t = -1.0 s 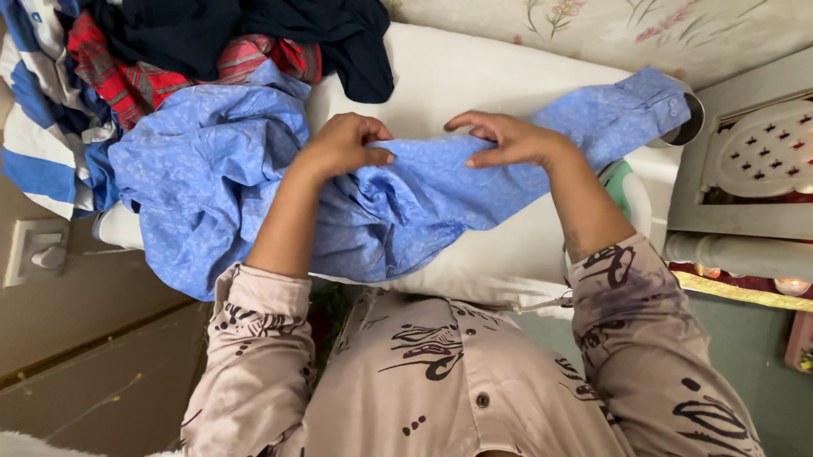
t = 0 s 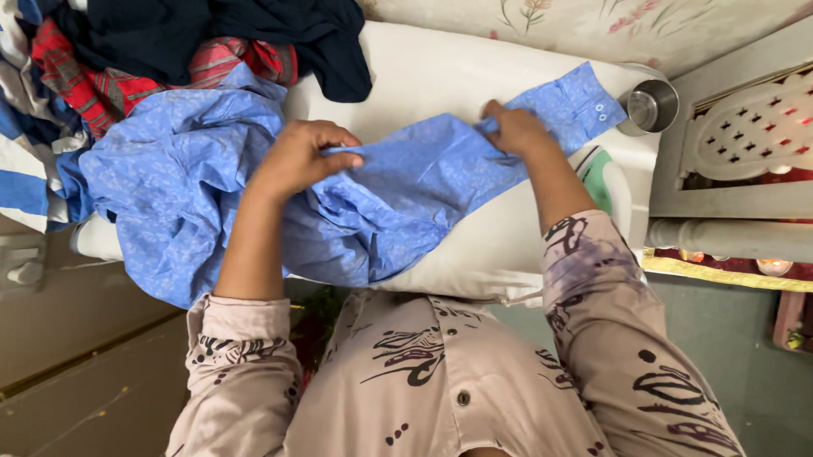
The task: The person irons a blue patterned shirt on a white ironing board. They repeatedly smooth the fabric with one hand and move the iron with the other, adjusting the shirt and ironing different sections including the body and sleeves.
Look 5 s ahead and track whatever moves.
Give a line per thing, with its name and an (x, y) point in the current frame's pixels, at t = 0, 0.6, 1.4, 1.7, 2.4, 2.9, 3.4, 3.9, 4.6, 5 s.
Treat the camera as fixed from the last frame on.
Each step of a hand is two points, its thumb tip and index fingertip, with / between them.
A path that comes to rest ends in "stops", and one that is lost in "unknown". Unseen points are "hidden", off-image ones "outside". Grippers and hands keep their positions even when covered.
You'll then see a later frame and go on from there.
blue patterned shirt: (318, 197) (337, 181) (309, 188) (313, 190) (315, 198) (312, 196) (309, 190) (309, 184) (305, 171) (310, 168)
green and white iron: (605, 188) (605, 188) (605, 188) (605, 188) (595, 249) (601, 294) (483, 273) (461, 246) (500, 195) (498, 193)
left hand: (361, 162)/(357, 148) (366, 94)/(354, 93) (423, 212)/(420, 156) (441, 233)/(445, 220) (442, 143)/(435, 135) (440, 120)/(434, 110) (416, 238)/(419, 230) (408, 147)/(406, 145) (405, 97)/(401, 91) (397, 87)/(396, 81)
right hand: (490, 136)/(489, 115) (636, 87)/(648, 74) (513, 157)/(528, 124) (523, 171)/(531, 148) (597, 230)/(620, 220) (585, 262)/(598, 239) (484, 203)/(478, 163) (486, 198)/(477, 160) (495, 180)/(498, 138) (495, 182)/(495, 140)

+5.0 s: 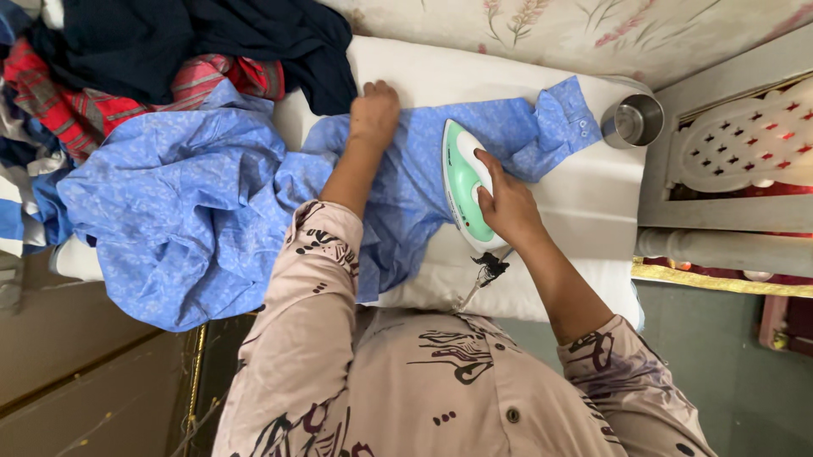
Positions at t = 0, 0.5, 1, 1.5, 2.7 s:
blue patterned shirt: (299, 182) (280, 187) (276, 193) (276, 190) (295, 197)
green and white iron: (473, 184) (442, 145) (412, 151) (447, 202) (461, 206)
left hand: (384, 104)/(383, 98) (347, 127)/(329, 114) (335, 114)/(329, 107) (330, 111)/(332, 104) (410, 244)/(411, 243)
right hand: (480, 192)/(479, 151) (451, 149)/(442, 104) (420, 153)/(403, 109) (460, 204)/(442, 166) (477, 211)/(460, 171)

